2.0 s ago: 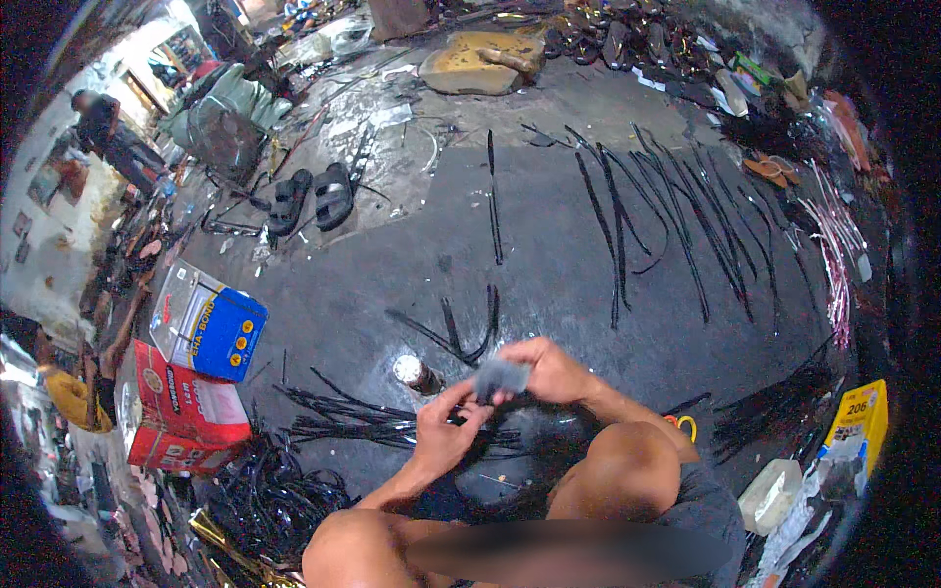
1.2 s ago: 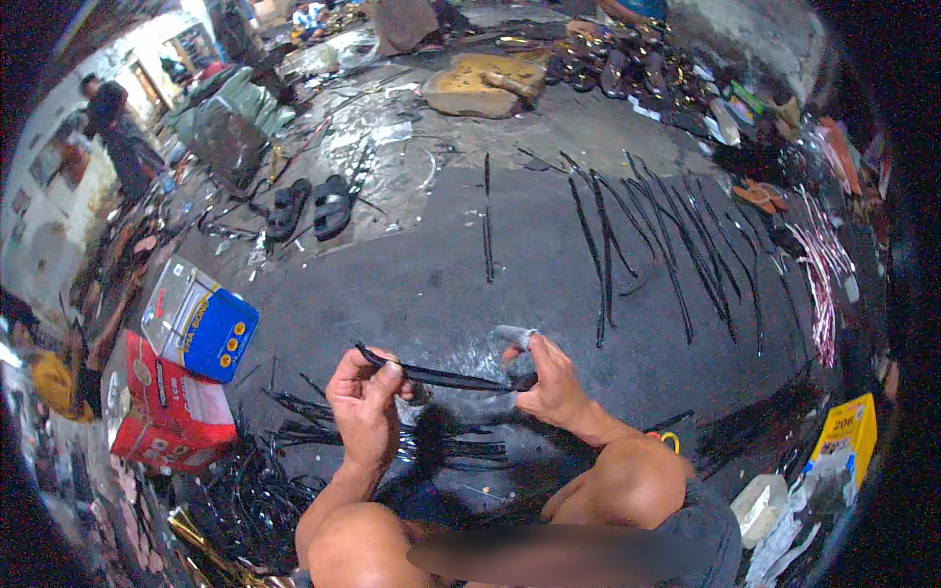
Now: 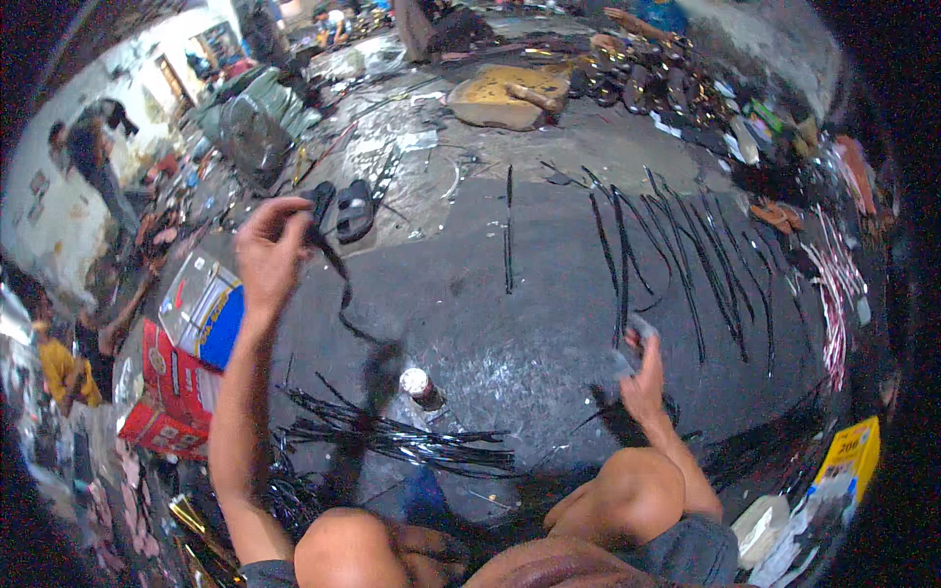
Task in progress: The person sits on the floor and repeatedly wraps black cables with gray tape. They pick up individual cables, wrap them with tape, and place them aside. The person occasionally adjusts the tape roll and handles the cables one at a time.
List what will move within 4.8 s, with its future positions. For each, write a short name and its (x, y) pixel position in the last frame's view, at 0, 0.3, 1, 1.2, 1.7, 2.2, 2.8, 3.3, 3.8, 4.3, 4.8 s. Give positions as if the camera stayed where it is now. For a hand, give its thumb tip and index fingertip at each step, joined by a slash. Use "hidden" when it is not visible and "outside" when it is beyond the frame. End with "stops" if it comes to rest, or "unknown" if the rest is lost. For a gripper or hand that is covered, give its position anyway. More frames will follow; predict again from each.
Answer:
black cable strip: (346, 291) (521, 353) (484, 397) (481, 394) (454, 362) (414, 424) hidden hidden hidden hidden hidden
black cable strip: (617, 391) (646, 388) stops
black cable strip: (509, 229) (509, 229) (509, 229) (509, 229) (509, 229) (509, 229) (514, 236) (471, 296) (483, 336) (501, 338) (499, 355)
left hand: (302, 213)/(306, 203) (521, 353)/(514, 322) (459, 402)/(453, 398) (453, 407)/(454, 398) (420, 339)/(419, 337) (219, 358)/(224, 361) (378, 398)/(367, 375) (468, 404)/(464, 380) (491, 410)/(491, 395) (470, 393)/(464, 385) (462, 401)/(454, 394)
right hand: (613, 358)/(635, 322) (510, 383)/(514, 320) (492, 426)/(491, 407) (485, 428)/(486, 408) (482, 389)/(486, 380) (565, 436)/(560, 422) (494, 299)/(509, 290) (519, 328)/(496, 344) (528, 375)/(502, 389) (487, 421)/(483, 386) (484, 417)/(487, 401)

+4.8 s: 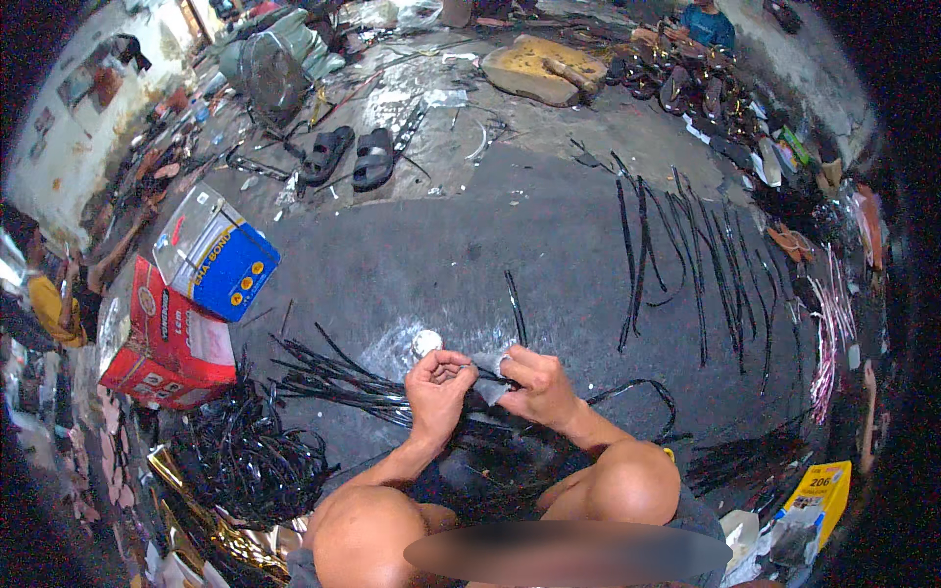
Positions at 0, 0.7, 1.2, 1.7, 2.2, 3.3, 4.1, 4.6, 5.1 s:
black cable strip: (520, 326) (525, 333) (436, 412) hidden hidden hidden hidden hidden hidden
black cable strip: (629, 265) (629, 265) (629, 265) (629, 265) (629, 265) (617, 260) (616, 253) (527, 325) (496, 295)
left hand: (472, 370)/(464, 361) (444, 355)/(444, 349) (257, 354)/(262, 355) (450, 391)/(446, 365) (513, 433)/(517, 418) (493, 435)/(494, 424) (498, 405)/(500, 382) (497, 375)/(494, 331) (407, 327)/(408, 319)
right hand: (494, 390)/(500, 373) (497, 389)/(507, 382) (553, 451)/(552, 436) (599, 424)/(614, 400) (603, 417)/(615, 394) (625, 260)/(641, 249) (609, 275)/(620, 259) (594, 262)/(588, 231) (587, 279)/(596, 253)

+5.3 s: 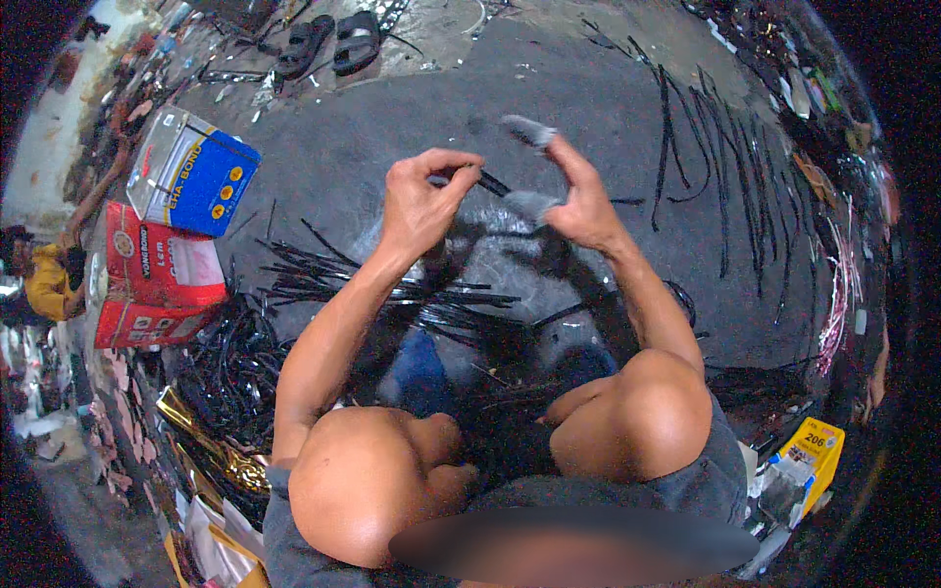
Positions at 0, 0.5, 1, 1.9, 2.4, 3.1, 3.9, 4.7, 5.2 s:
black cable strip: (625, 294) (625, 294) (625, 294) (644, 285) (559, 247) (533, 237) (463, 278) hidden hidden
black cable strip: (515, 196) (530, 200) (527, 227) hidden hidden hidden hidden hidden hidden
bundle of black cable strips: (397, 297) (397, 297) (397, 297) (397, 297) (397, 297) (397, 297) (397, 297) (397, 295) (408, 320)
left hand: (472, 171)/(473, 161) (479, 171)/(476, 163) (450, 199)/(448, 195) (324, 260)/(289, 241) (525, 257)/(514, 217) (509, 219)/(501, 212) (382, 235)/(382, 231) (349, 318)/(355, 251) (353, 321)/(365, 304)
right hand: (519, 189)/(526, 129) (500, 205)/(513, 186) (506, 242)/(512, 224) (595, 327)/(582, 292) (558, 262)/(566, 218) (516, 247)/(522, 219) (501, 298)/(499, 281) (492, 353)/(480, 295) (452, 353)/(442, 297)

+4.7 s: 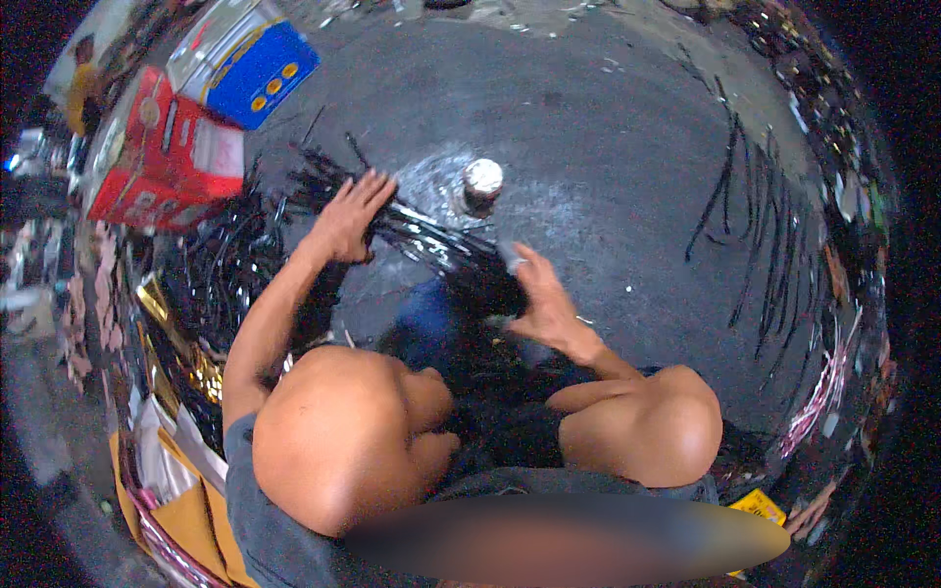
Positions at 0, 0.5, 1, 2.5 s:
bundle of black cable strips: (423, 238) (437, 268) (436, 275) hidden
left hand: (364, 249)/(392, 183) (367, 254)/(384, 239) (372, 275)/(397, 247) (453, 333)/(476, 318)
right hand: (503, 323)/(509, 262) (460, 312)/(467, 254) (464, 303)/(459, 262) (691, 381)/(717, 366)

